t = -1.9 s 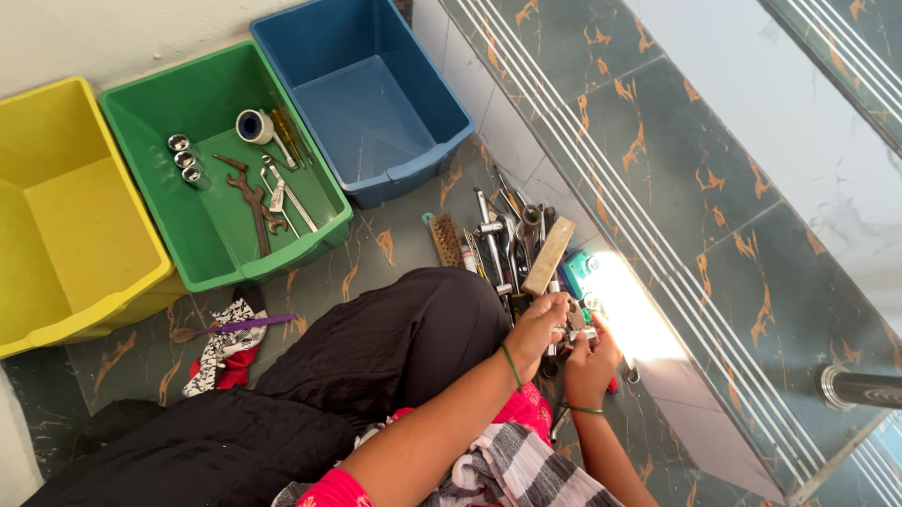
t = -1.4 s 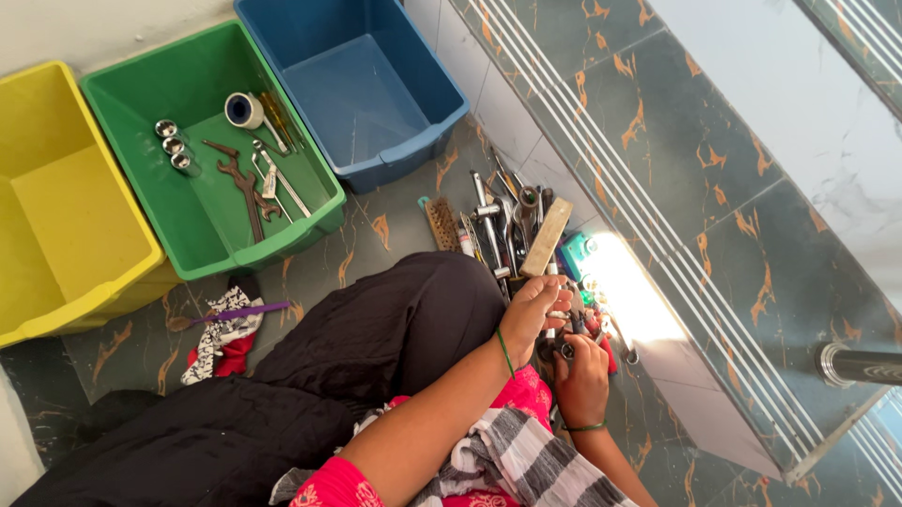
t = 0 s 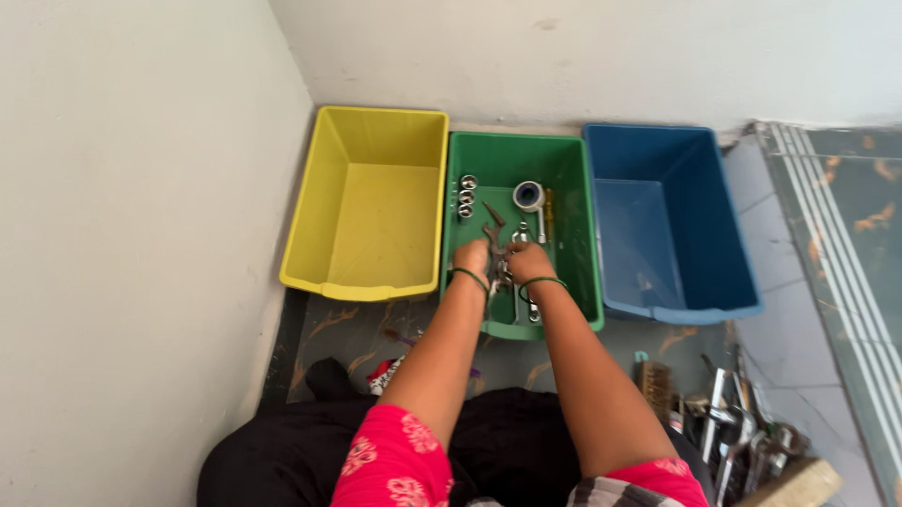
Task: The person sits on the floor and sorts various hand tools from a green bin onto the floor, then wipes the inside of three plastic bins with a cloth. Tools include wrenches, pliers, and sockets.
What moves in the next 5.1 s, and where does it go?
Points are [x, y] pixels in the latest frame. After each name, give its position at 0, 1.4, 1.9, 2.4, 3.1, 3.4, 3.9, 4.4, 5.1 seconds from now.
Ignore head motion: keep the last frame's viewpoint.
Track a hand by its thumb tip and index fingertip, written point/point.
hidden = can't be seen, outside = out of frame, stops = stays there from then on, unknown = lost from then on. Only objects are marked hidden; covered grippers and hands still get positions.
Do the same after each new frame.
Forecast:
large rusty open-end wrench: [496, 259] [573, 264] [747, 419] outside hidden hidden hidden hidden hidden
left hand: [486, 237]/[492, 234] [576, 247]/[573, 225] [733, 392]/[727, 371] outside [771, 480]/[782, 460] [638, 332]/[641, 318] [505, 233]/[508, 235] [492, 237]/[511, 250] [499, 228]/[514, 243]
right hand: [506, 255]/[502, 250] [583, 256]/[575, 230] [752, 436]/[769, 387] outside [792, 501]/[818, 462] [651, 354]/[657, 318] [516, 236]/[512, 239] [522, 234]/[513, 256] [516, 257]/[512, 242]

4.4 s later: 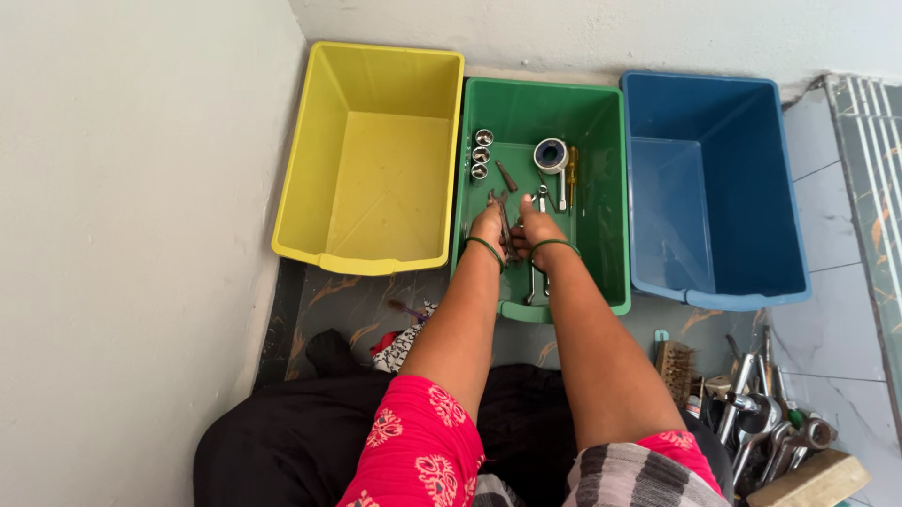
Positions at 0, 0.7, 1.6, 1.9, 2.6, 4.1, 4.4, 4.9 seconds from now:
small rusty open-end wrench: [505, 225] [514, 212] [768, 472] outside hidden hidden hidden hidden
bunch of silver ring spanners: [540, 261] [540, 261] hidden hidden hidden [535, 231] [534, 235] [532, 224]
left hand: [491, 199]/[512, 214] [501, 191]/[517, 208] [743, 442]/[756, 460] outside outside [526, 203]/[539, 219] [529, 203]/[540, 216] [531, 213]/[534, 215]
right hand: [526, 197]/[514, 220] [519, 226]/[515, 208] [724, 480]/[770, 443] outside outside [536, 248]/[531, 251] [528, 256]/[537, 249] [531, 241]/[536, 223]

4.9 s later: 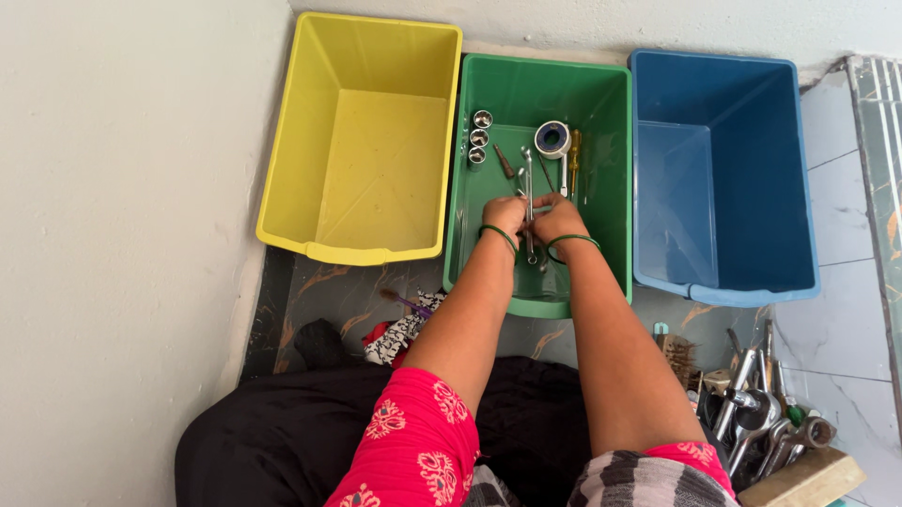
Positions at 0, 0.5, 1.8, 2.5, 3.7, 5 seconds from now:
bunch of silver ring spanners: [528, 207] [534, 178] [749, 409] outside hidden hidden
pair of chrome sockets: [481, 130] [481, 130] [481, 130] [481, 130] [481, 130] [494, 151]
single chrome socket: [476, 156] [476, 156] [476, 156] [476, 156] [476, 156] [487, 188]
left hand: [527, 196]/[530, 198] [534, 187]/[531, 175] [739, 421]/[736, 400] outside [552, 211]/[556, 202] [510, 237]/[507, 199]
right hand: [526, 226]/[532, 206] [539, 205]/[544, 180] [752, 456]/[772, 421] outside [558, 222]/[547, 190] [506, 183]/[490, 166]

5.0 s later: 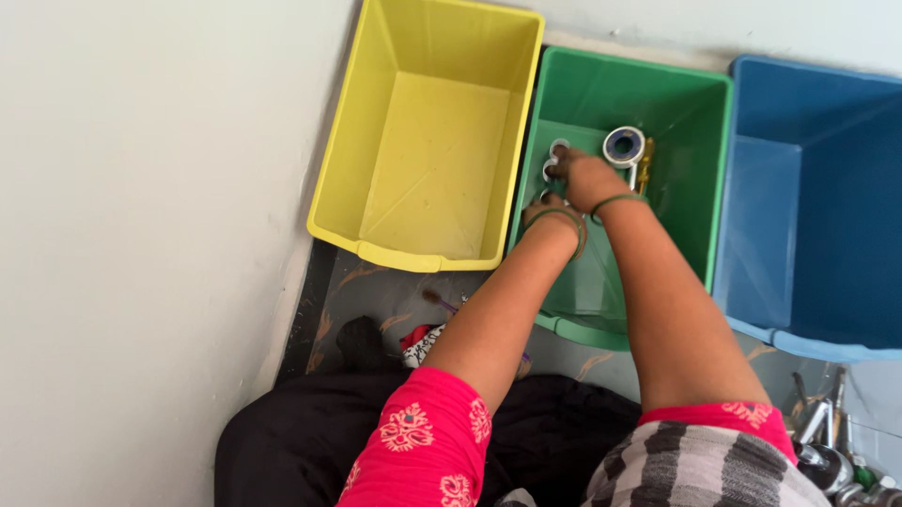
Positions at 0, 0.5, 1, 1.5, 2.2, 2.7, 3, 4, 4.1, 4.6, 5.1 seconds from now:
pair of chrome sockets: [555, 158] [582, 236] [578, 248] [578, 242] [681, 296] outside outside outside outside outside outside
single chrome socket: [547, 197] [579, 255] [578, 266] [574, 278] [574, 278] [574, 278] [574, 278] [574, 278] [574, 278] [574, 278] [585, 272]
left hand: [561, 251]/[562, 210] [558, 264]/[558, 250] [557, 254]/[558, 238] [558, 240]/[568, 226] [655, 294]/[674, 277] outside outside outside outside [683, 363]/[699, 338] [585, 274]/[598, 256]
right hand: [562, 193]/[548, 172] [610, 246]/[587, 244] [587, 263]/[573, 232] [594, 252]/[582, 233] [697, 325]/[700, 296] outside outside outside outside outside [622, 279]/[610, 250]

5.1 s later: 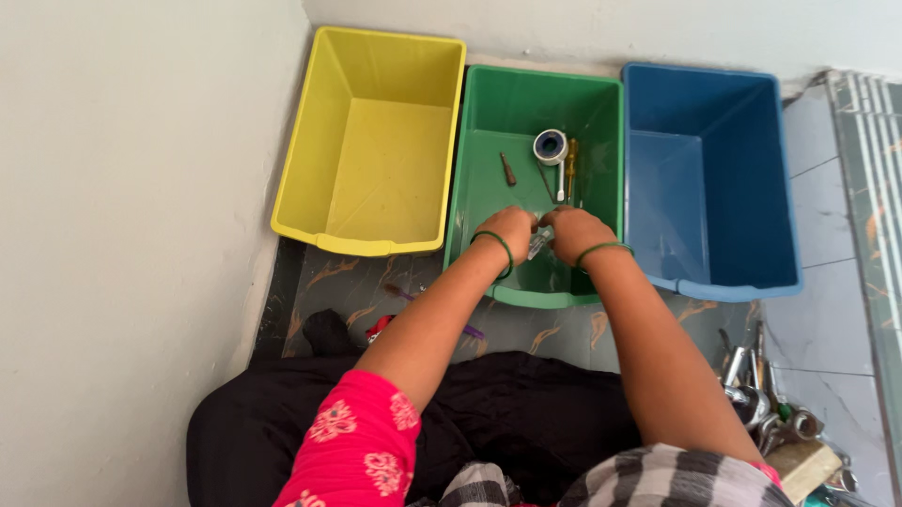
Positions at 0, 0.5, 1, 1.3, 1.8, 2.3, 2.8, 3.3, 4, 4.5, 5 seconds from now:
single chrome socket: [518, 240] [525, 233] [533, 225] [560, 251] [660, 364] [776, 506] outside outside outside hidden hidden
small white glue tube: [540, 241] [545, 237] [551, 232] [583, 255] [700, 372] outside outside outside hidden hidden hidden
left hand: [523, 246]/[532, 230] [515, 239]/[519, 239] [518, 228]/[532, 217] [556, 265]/[567, 236] [661, 381]/[670, 344] outside/[785, 499] outside/[803, 492] outside/[809, 502] outside/[801, 501] outside/[795, 494] [703, 398]/[720, 376]
right hand: [552, 244]/[540, 222] [547, 243]/[545, 242] [559, 233]/[558, 222] [597, 263]/[594, 249] [708, 390]/[711, 373] outside outside outside outside outside [792, 475]/[825, 465]

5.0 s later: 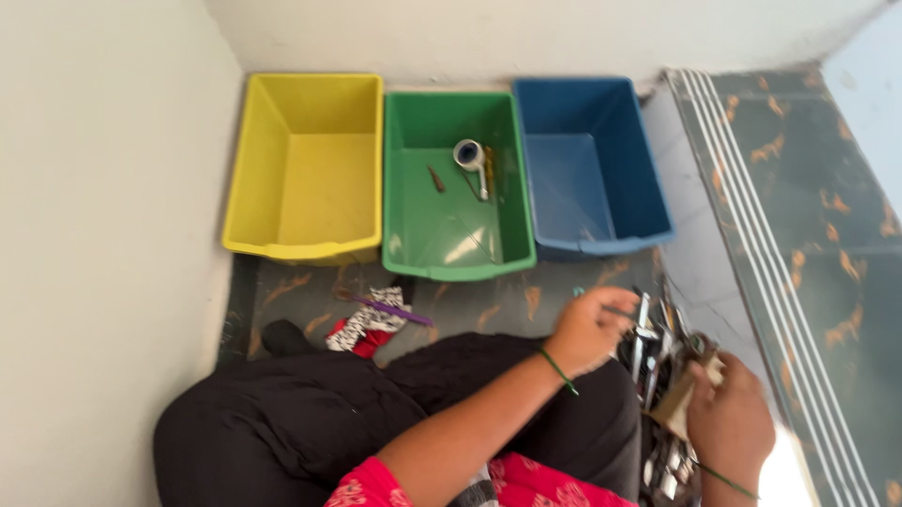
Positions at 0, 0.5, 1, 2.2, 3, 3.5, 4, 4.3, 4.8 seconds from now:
white and blue tape roll: [469, 155] [469, 155] [470, 148] [532, 191] [730, 451] [733, 473] [725, 480] [736, 485] [742, 486]
small rusty driver bit: [435, 179] [435, 179] [436, 170] [487, 201] hidden hidden hidden hidden hidden
left hand: [620, 325]/[630, 303] [460, 191]/[462, 177] [452, 198]/[447, 183] [511, 198]/[505, 200] [698, 438]/[698, 408] [685, 447]/[710, 433] [691, 450]/[716, 442] [704, 469]/[730, 462] [715, 474]/[737, 463]
right hand: [695, 369]/[718, 356] [474, 199]/[476, 176] [474, 182]/[473, 174] [516, 241]/[515, 209] [669, 497]/[712, 465] [654, 506]/[710, 481] outside outside outside

